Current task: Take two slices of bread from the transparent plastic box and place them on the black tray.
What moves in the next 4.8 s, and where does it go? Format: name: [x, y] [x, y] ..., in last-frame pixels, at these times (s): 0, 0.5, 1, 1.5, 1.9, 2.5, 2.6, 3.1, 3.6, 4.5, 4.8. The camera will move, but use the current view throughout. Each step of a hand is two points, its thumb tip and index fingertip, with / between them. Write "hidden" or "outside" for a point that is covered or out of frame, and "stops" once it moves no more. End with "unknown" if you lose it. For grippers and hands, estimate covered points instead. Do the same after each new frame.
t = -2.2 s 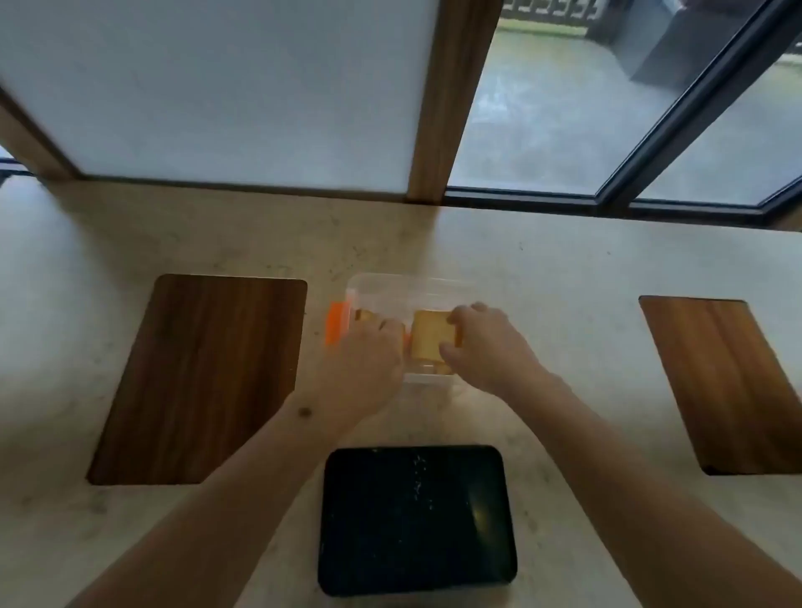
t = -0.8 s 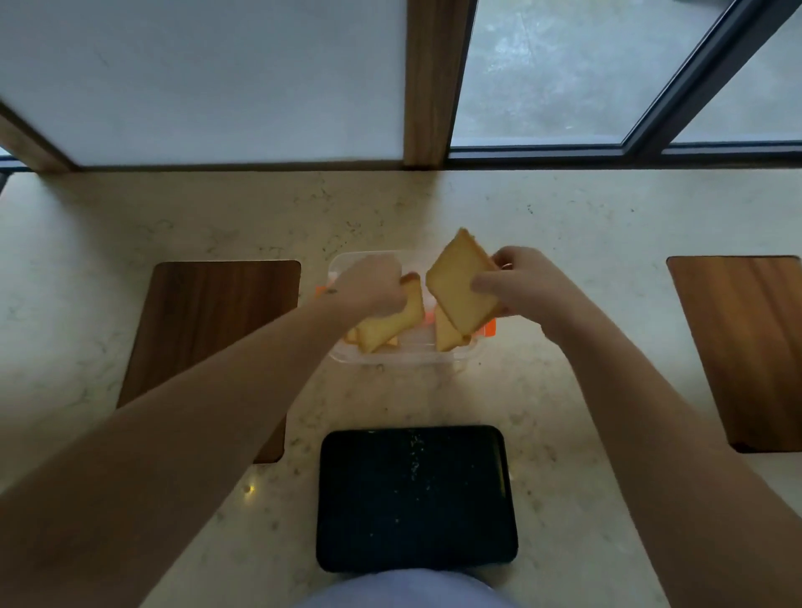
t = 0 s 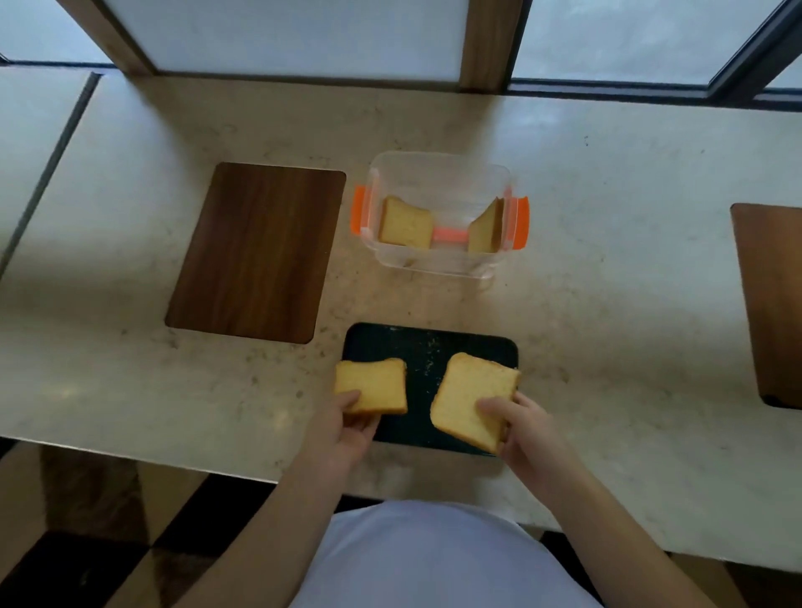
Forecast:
slice of bread: [371, 386] [383, 351] [384, 355] [383, 352] [382, 350] [374, 346] stops
slice of bread: [474, 401] [456, 405] [454, 396] [474, 389] [458, 389] [387, 373] [387, 395] [371, 411] [374, 408] [370, 407] [375, 416]
left hand: [366, 394]/[352, 389] [378, 358]/[369, 357] [391, 369]/[383, 385] [387, 398]/[413, 365] [384, 367]/[403, 331] [369, 370]/[367, 352] [367, 393]/[366, 382] [346, 406]/[341, 395] [348, 403]/[343, 398] [355, 372]/[336, 374] [373, 383]/[370, 346]
right hand: [473, 405]/[478, 386] [455, 408]/[459, 393] [452, 395]/[457, 382] [473, 390]/[479, 378] [456, 389]/[462, 376] [406, 368]/[412, 357] [409, 390]/[415, 382] [395, 423]/[402, 407] [401, 416]/[406, 393] [398, 377]/[407, 382] [400, 378]/[413, 359]

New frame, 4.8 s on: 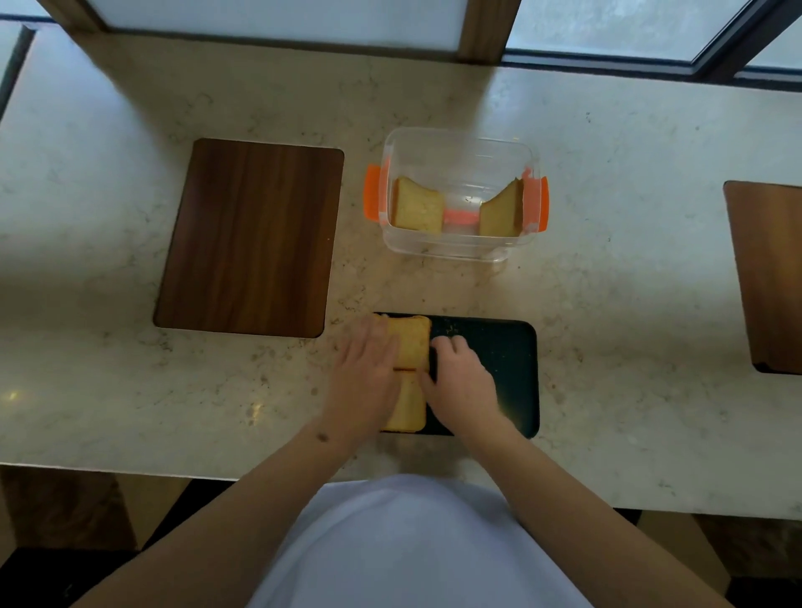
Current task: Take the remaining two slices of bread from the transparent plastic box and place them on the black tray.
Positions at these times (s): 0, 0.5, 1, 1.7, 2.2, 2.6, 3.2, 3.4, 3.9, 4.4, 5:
slice of bread: [417, 206] [417, 206] [432, 229] [431, 210] [402, 291] [412, 393] [416, 385] [416, 391] [425, 385] [426, 381] [434, 385]
slice of bread: [501, 211] [501, 211] [497, 231] [500, 215] [565, 279] [512, 389] [496, 356] [500, 354] [490, 355] [492, 347] [494, 346]
left hand: [397, 376]/[391, 338] [404, 378]/[408, 340] [429, 197]/[431, 189] [429, 180]/[434, 186] [405, 287]/[393, 268] [416, 397]/[407, 375] [418, 390]/[408, 370] [418, 393]/[407, 373] [426, 386]/[419, 367] [427, 380]/[419, 362] [436, 382]/[424, 364]
right hand: [424, 369]/[433, 349] [414, 375]/[416, 343] [498, 210]/[494, 210] [492, 183]/[488, 191] [566, 273]/[562, 254] [521, 383]/[527, 380] [504, 368]/[506, 366] [524, 365]/[529, 365] [488, 385]/[488, 335] [489, 372]/[492, 325] [492, 376]/[519, 319]

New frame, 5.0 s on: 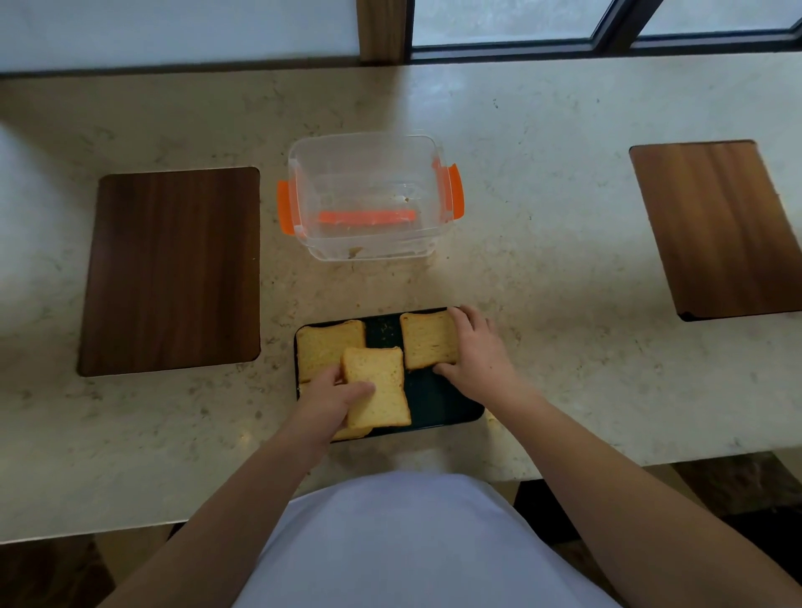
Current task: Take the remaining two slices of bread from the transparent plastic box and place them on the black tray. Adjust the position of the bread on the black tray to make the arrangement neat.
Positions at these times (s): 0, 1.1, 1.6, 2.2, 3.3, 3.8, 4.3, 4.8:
slice of bread: [376, 387] [409, 381] [424, 414] [425, 406] stops
left hand: [372, 384]/[363, 368] [387, 386]/[387, 374] [401, 416]/[395, 406] [389, 419]/[385, 394] [405, 434]/[383, 413] [401, 432]/[387, 410] [401, 419]/[389, 406] [399, 400]/[385, 383]
right hand: [433, 368]/[451, 309] [424, 368]/[419, 364] [448, 402]/[452, 398] [457, 398]/[467, 390] [449, 431]/[463, 398] [450, 419]/[459, 398] [458, 424]/[465, 406] [446, 390]/[462, 374]

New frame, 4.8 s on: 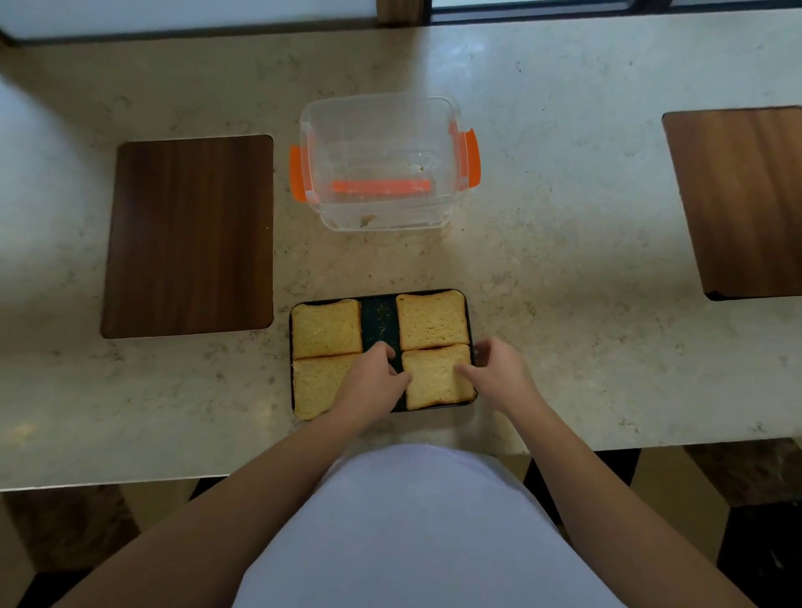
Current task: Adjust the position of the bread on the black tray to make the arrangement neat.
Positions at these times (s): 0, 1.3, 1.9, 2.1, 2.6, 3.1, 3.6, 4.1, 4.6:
left hand: [409, 371]/[395, 354] [310, 346]/[289, 335] [326, 332]/[307, 330] [313, 343]/[311, 334] [294, 382]/[294, 371] [295, 387]/[299, 373] [306, 382]/[300, 368] [318, 368]/[317, 346] [412, 326]/[400, 318]
right hand: [456, 363]/[474, 348] [354, 339]/[368, 320] [362, 333]/[376, 319] [365, 339]/[380, 322] [354, 380]/[368, 362] [354, 384]/[365, 367] [359, 385]/[372, 368] [390, 365]/[399, 350] [445, 328]/[460, 314]

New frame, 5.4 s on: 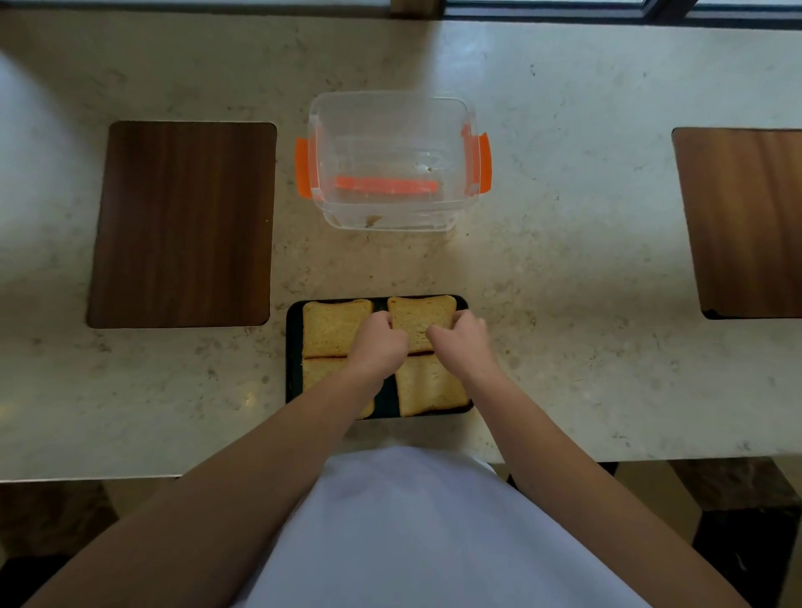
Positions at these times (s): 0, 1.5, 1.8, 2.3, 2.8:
left hand: [395, 334]/[391, 314] [400, 384]/[401, 379] [404, 351]/[394, 348] [404, 352]/[394, 352] [369, 346]/[359, 329]
right hand: [431, 332]/[443, 328] [444, 390]/[448, 385] [452, 351]/[458, 340] [450, 357]/[457, 343] [441, 343]/[454, 317]

